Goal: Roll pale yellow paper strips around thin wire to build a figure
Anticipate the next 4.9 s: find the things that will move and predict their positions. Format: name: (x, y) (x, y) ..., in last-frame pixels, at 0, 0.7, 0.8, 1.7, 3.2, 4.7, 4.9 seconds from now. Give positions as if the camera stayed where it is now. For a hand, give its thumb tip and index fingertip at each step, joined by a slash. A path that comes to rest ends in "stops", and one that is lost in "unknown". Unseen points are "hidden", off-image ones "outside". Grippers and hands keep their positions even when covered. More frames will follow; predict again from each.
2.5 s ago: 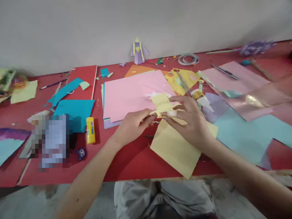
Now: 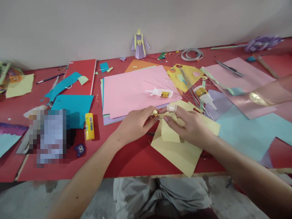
wire figure with yellow paper-wrapped limbs: (156, 115) (159, 116) (159, 117) (158, 118) (156, 110) (154, 109) (153, 109)
left hand: (155, 118)/(157, 116) (157, 120)/(158, 119) (157, 121)/(158, 119) (159, 124)/(166, 114) (160, 117)/(159, 102) (159, 115)/(158, 101) (159, 115)/(157, 103)
right hand: (166, 118)/(165, 117) (163, 124)/(164, 125) (162, 124)/(165, 126) (164, 122)/(163, 123) (165, 119)/(162, 116) (168, 115)/(163, 113) (166, 116)/(164, 115)

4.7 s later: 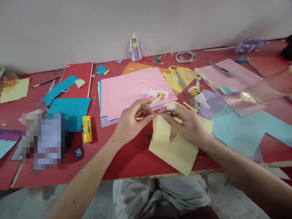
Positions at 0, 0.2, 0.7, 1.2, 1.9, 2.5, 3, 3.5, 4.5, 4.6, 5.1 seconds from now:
wire figure with yellow paper-wrapped limbs: (150, 110) (150, 110) (150, 109) (155, 101) (161, 99) (155, 103) (154, 107) (153, 107) (153, 112) stops
small pale yellow paper piece: (162, 129) (162, 129) (170, 128) (176, 123) (181, 117) (176, 124) (168, 128) (167, 130) (178, 130) (179, 130) (182, 124)
left hand: (155, 116)/(153, 103) (155, 115)/(152, 104) (145, 101)/(152, 98) (155, 117)/(154, 95) (155, 117)/(155, 94) (153, 113)/(163, 103) (156, 116)/(166, 110) (156, 117)/(163, 113) (157, 120)/(163, 119) (156, 119)/(163, 117) (156, 120)/(160, 118)
right hand: (163, 116)/(159, 113) (162, 117)/(160, 115) (164, 111)/(164, 112) (169, 103)/(169, 106) (171, 100)/(172, 105) (168, 104)/(167, 107) (163, 109)/(164, 111) (162, 112)/(161, 112) (161, 115)/(161, 119) (162, 116)/(160, 119) (165, 116)/(160, 117)

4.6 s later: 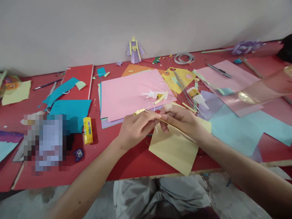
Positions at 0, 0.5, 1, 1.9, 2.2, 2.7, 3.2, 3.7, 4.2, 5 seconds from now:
small pale yellow paper piece: (178, 130) (181, 124) (179, 124) (177, 129) (172, 133) (169, 135) (169, 135) (169, 135) (169, 133) (165, 136)
left hand: (155, 120)/(162, 118) (155, 120)/(159, 119) (154, 119)/(159, 117) (153, 119)/(158, 118) (154, 120)/(158, 119) (153, 122)/(157, 122) (154, 122)/(158, 121) (154, 122)/(158, 120) (154, 120)/(157, 118) (154, 123)/(155, 119)
right hand: (161, 116)/(160, 120) (164, 117)/(159, 118) (171, 126)/(163, 122) (161, 114)/(160, 121) (160, 114)/(159, 120) (159, 116)/(157, 121) (159, 116)/(155, 119) (160, 114)/(159, 122) (159, 117)/(155, 117) (156, 124)/(155, 122)

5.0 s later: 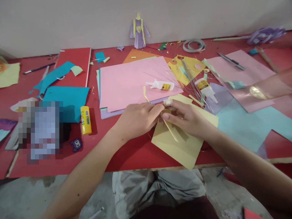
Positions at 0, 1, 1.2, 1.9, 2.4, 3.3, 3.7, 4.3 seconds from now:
wire figure with yellow paper-wrapped limbs: (154, 105) (153, 105) (153, 106) (153, 107) (154, 104) (158, 98) stops
small pale yellow paper piece: (171, 129) (169, 129) (169, 130) (168, 130) (172, 129) (178, 125) (176, 122) (179, 123)
left hand: (159, 114)/(160, 111) (161, 115)/(158, 111) (160, 115)/(159, 111) (154, 115)/(158, 112) (160, 114)/(161, 112) (155, 108)/(165, 103) (157, 107)/(163, 100) (155, 107)/(166, 96)
right hand: (161, 116)/(160, 114) (159, 122)/(158, 112) (160, 121)/(157, 112) (159, 118)/(157, 112) (162, 115)/(156, 111) (173, 102)/(168, 103) (175, 100)/(171, 101) (177, 99)/(171, 99)

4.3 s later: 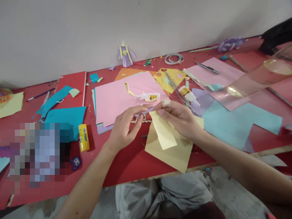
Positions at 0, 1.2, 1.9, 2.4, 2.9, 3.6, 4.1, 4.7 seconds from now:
wire figure with yellow paper-wrapped limbs: (143, 109) (147, 111) (147, 111) (148, 111) (149, 111) (145, 113) stops
small pale yellow paper piece: (163, 130) (167, 124) (170, 113) (171, 107) (171, 107) (167, 117) (169, 121) (160, 124)
left hand: (142, 119)/(148, 109) (147, 126)/(155, 110) (151, 129)/(159, 108) (150, 128)/(156, 106) (150, 128)/(155, 106) (148, 127)/(157, 111) (145, 124)/(157, 112) (148, 125)/(158, 116)
right hand: (159, 110)/(154, 110) (163, 118)/(152, 112) (155, 115)/(153, 113) (156, 117)/(155, 124) (154, 120)/(156, 129) (156, 120)/(155, 126) (155, 122)/(155, 125) (152, 127)/(151, 128)

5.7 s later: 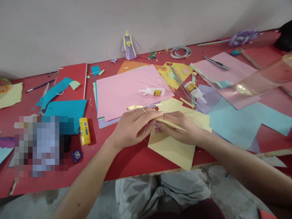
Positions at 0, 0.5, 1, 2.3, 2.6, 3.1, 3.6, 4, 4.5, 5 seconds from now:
small pale yellow paper piece: (170, 123) (173, 129) (173, 128) (170, 126) (169, 126) (169, 125) (167, 130) (170, 132) (176, 133) (175, 130)
left hand: (154, 121)/(164, 115) (151, 123)/(162, 114) (152, 123)/(162, 114) (154, 121)/(161, 114) (153, 122)/(160, 113) (153, 121)/(160, 113) (152, 123)/(158, 113) (153, 124)/(161, 113) (157, 130)/(167, 118) (155, 129)/(168, 119)
right hand: (158, 126)/(156, 130) (158, 126)/(155, 132) (157, 126)/(159, 133) (157, 125)/(157, 128) (157, 125)/(156, 128) (157, 125)/(156, 126) (160, 125)/(158, 127) (161, 126)/(158, 129) (161, 134)/(158, 140) (158, 133)/(160, 142)

